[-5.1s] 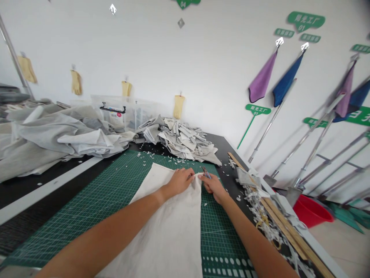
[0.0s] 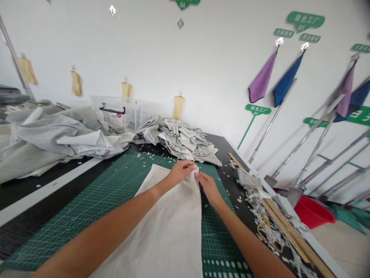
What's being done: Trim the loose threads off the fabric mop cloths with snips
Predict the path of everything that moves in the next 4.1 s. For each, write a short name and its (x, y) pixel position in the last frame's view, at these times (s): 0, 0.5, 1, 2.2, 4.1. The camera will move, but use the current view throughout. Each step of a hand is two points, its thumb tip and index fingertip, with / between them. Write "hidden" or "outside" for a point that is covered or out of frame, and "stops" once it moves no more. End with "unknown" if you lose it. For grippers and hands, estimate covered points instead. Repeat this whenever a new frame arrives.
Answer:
off-white hemmed mop cloth: (170, 233) (172, 183) (169, 143) (198, 190) hidden
left hand: (196, 167)/(197, 168) (177, 116)/(178, 118) (131, 69)/(130, 70) (206, 161)/(206, 165) unknown
right hand: (197, 173)/(197, 182) (195, 184)/(192, 188) unknown

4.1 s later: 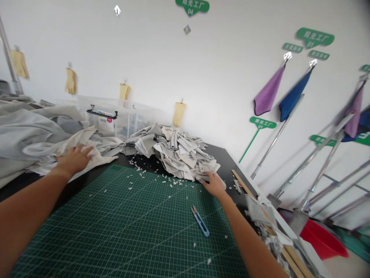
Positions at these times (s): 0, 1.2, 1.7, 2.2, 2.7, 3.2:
white mop cloth: (207, 168) (205, 172) (209, 166) (215, 149) (173, 172) (170, 213)
crumpled light grey cloth: (216, 179) (214, 181) (218, 172) (216, 170) (215, 170) (213, 168)
right hand: (205, 182)/(205, 174) (210, 176)/(209, 175) (217, 174)/(215, 173) (218, 175)/(217, 175) unknown

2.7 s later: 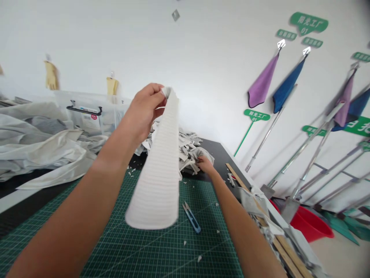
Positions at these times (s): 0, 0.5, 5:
blue thread snips: (192, 219) (192, 219) (148, 186)
white mop cloth: (159, 170) (151, 215) outside
left hand: (167, 93)/(168, 95) (172, 134)/(177, 135) (109, 193)/(109, 194)

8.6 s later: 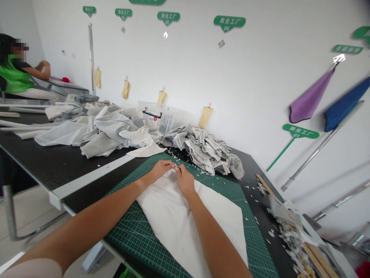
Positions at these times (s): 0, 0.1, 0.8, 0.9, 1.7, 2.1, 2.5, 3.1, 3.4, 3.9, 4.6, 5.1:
blue thread snips: (179, 168) (179, 168) hidden hidden hidden (286, 151) outside (227, 173) (203, 172) (200, 179) stops
white mop cloth: (188, 219) (188, 218) (189, 219) (189, 219) (200, 212) (214, 187) (238, 177) (192, 221) (190, 221) (190, 223) (188, 222) (188, 227)
left hand: (175, 166)/(176, 168) (175, 166)/(176, 168) (176, 165)/(177, 167) (176, 165)/(177, 167) (172, 186)/(171, 186) (184, 141)/(184, 146) (189, 117)/(189, 119) (188, 172)/(187, 172) (191, 173)/(190, 176) stops

